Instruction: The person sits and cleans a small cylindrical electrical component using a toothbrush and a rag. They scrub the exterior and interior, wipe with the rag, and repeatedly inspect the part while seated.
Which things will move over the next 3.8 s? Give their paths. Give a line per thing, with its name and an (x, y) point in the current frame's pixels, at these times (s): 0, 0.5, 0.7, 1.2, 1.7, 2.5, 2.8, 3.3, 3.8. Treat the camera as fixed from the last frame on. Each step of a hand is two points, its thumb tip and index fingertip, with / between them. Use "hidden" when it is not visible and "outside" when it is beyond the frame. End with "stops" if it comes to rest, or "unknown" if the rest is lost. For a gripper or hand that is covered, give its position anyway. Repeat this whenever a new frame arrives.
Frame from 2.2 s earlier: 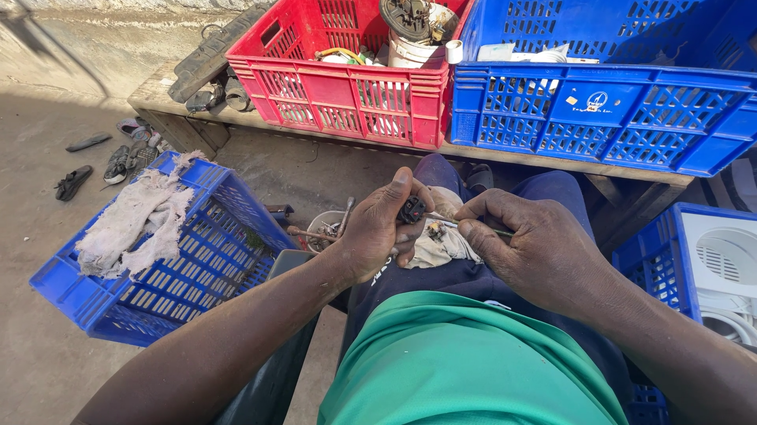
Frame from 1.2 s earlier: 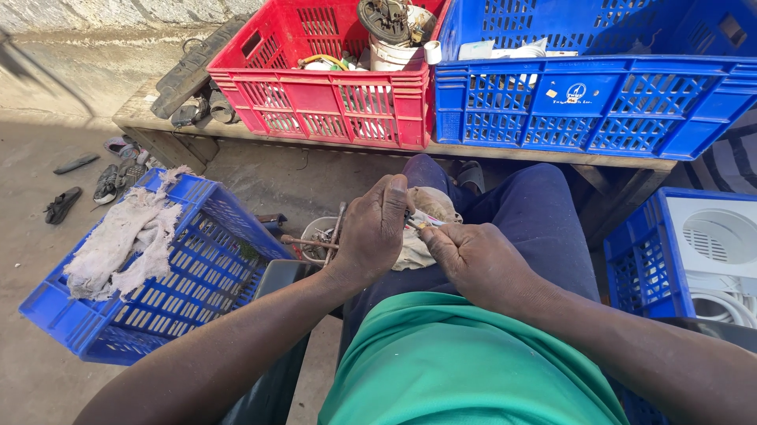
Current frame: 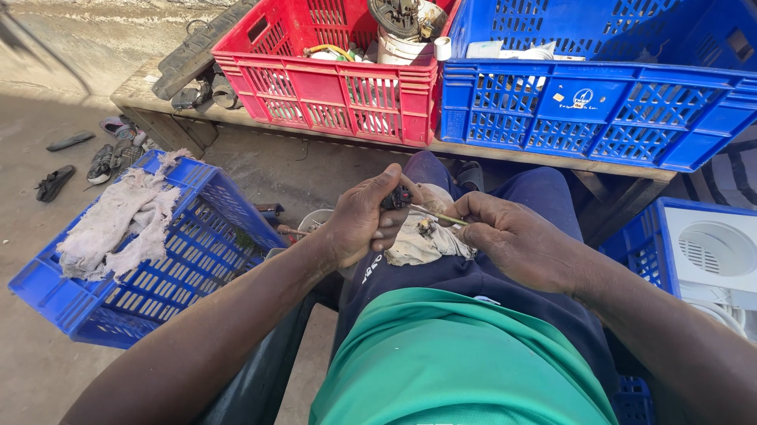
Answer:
black cylindrical electrical component: (397, 197) (390, 200) (390, 200) (397, 192) (391, 187) (388, 203) (402, 212) (389, 193) (407, 197)
thin yellowish screwdriver: (447, 218) (433, 219) (434, 215) (447, 198) (459, 198) (448, 210) (452, 212) (488, 180) (484, 190)
left hand: (395, 165)/(422, 198) (383, 160)/(415, 203) (379, 159)/(416, 201) (392, 174)/(427, 176) (381, 160)/(407, 185) (370, 163)/(397, 221) (396, 174)/(426, 213) (383, 164)/(414, 187) (426, 212)/(426, 200)
right hand: (459, 226)/(438, 225) (450, 215)/(436, 209) (453, 210)/(440, 206) (461, 193)/(448, 189) (460, 193)/(449, 185) (453, 220)/(440, 198) (458, 221)/(442, 204) (479, 201)/(459, 172) (478, 179)/(470, 195)

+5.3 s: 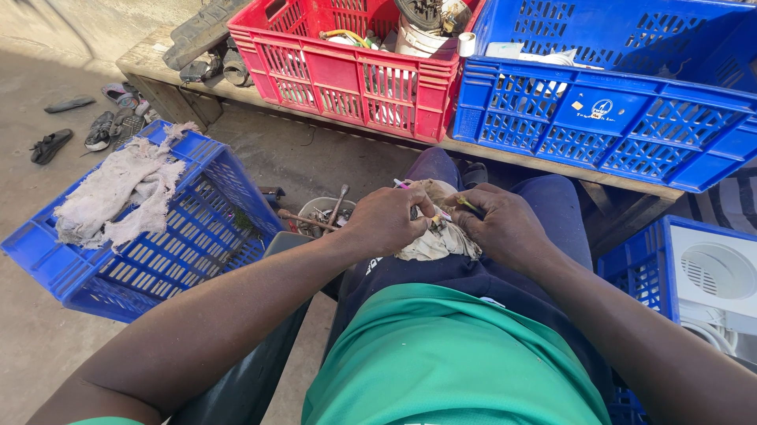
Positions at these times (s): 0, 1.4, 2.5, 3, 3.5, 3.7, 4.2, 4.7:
black cylindrical electrical component: (415, 213) hidden hidden hidden hidden (20, 158) (393, 188) (399, 180)
thin yellowish screwdriver: (466, 204) (471, 204) (471, 201) (502, 202) (529, 202) (538, 202) (542, 211) (518, 176)
small shiny metal insert: (435, 221) (437, 215) (222, 155) (91, 195) stops
left hand: (424, 220)/(429, 217) (428, 216)/(429, 212) (233, 150)/(229, 160) (93, 195)/(100, 199) (69, 191)/(58, 183) (48, 157)/(36, 150) (400, 146)/(408, 195) (405, 198)/(418, 167)
right hand: (455, 211)/(448, 204) (448, 219)/(442, 207) (450, 208)/(446, 208) (508, 227)/(500, 221) (509, 221)/(513, 212) (524, 204)/(515, 210) (531, 196)/(531, 201) (518, 185)/(499, 180)

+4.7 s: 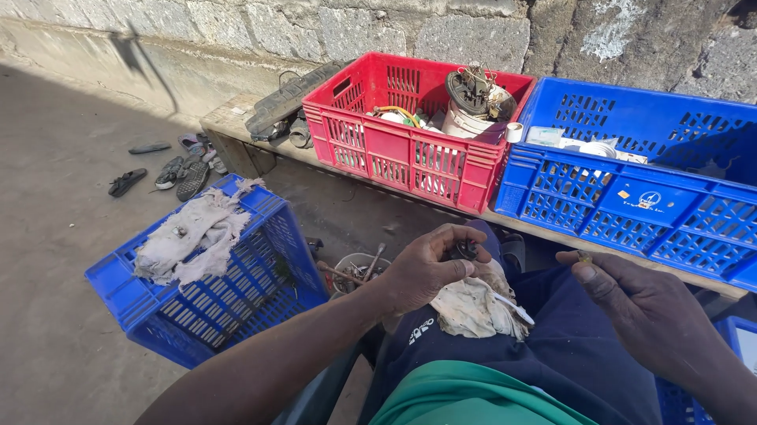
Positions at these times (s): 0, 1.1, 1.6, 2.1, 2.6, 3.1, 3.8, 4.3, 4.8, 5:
black cylindrical electrical component: (465, 250) (470, 261) (482, 268) (490, 289) (482, 294) (475, 296) stops
thin yellowish screwdriver: (583, 259) (566, 258) (570, 265) (573, 261) (531, 273) (498, 267) (499, 271) (500, 276) stops
pink and white toothbrush: (504, 300) (504, 300) (504, 300) (504, 300) (504, 300) (465, 268) stops
left hand: (471, 268)/(484, 240) (473, 244)/(493, 249) (487, 288)/(495, 270) (492, 306)/(507, 285) (481, 315)/(498, 295) (470, 305)/(481, 292) (472, 307)/(484, 291) stops
right hand: (585, 268)/(562, 260) (584, 274)/(566, 268) (576, 271)/(552, 257) (572, 266)/(554, 263) (521, 280)/(527, 290) (493, 268)/(495, 272) (490, 274)/(490, 274) (494, 278)/(492, 282) stops

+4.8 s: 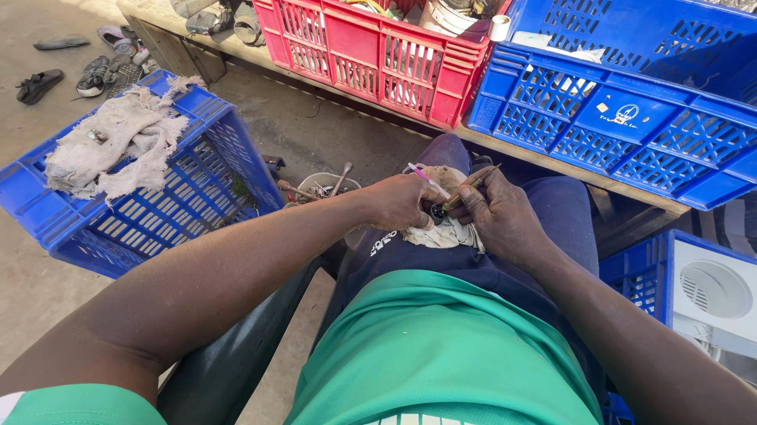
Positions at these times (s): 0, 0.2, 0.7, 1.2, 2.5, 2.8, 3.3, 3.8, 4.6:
black cylindrical electrical component: (436, 213) (436, 214) (433, 216) (438, 214) (446, 128) (457, 125) (459, 72) (450, 45) (504, 66)
thin yellowish screwdriver: (468, 189) (468, 191) (464, 195) (476, 188) (482, 222) (480, 220) hidden hidden (550, 88)
pink and white toothbrush: (432, 183) (431, 185) (429, 188) (435, 184) (435, 211) (435, 213) (431, 220) hidden hidden
stained beige rag: (442, 229) (442, 229) (442, 229) (442, 229) (440, 228) (442, 229) (432, 209) hidden hidden
left hand: (428, 229)/(446, 211) (428, 227)/(446, 208) (428, 227)/(447, 209) (431, 222)/(452, 204) (453, 144)/(455, 120) (465, 137)/(466, 115) (455, 82)/(476, 63) (454, 56)/(465, 32) (506, 74)/(509, 58)
right hand: (461, 189)/(458, 195) (461, 189)/(458, 195) (454, 197)/(455, 200) (472, 182)/(467, 190) (462, 233)/(460, 224) (470, 225)/(459, 223) (451, 239)/(444, 232) unknown

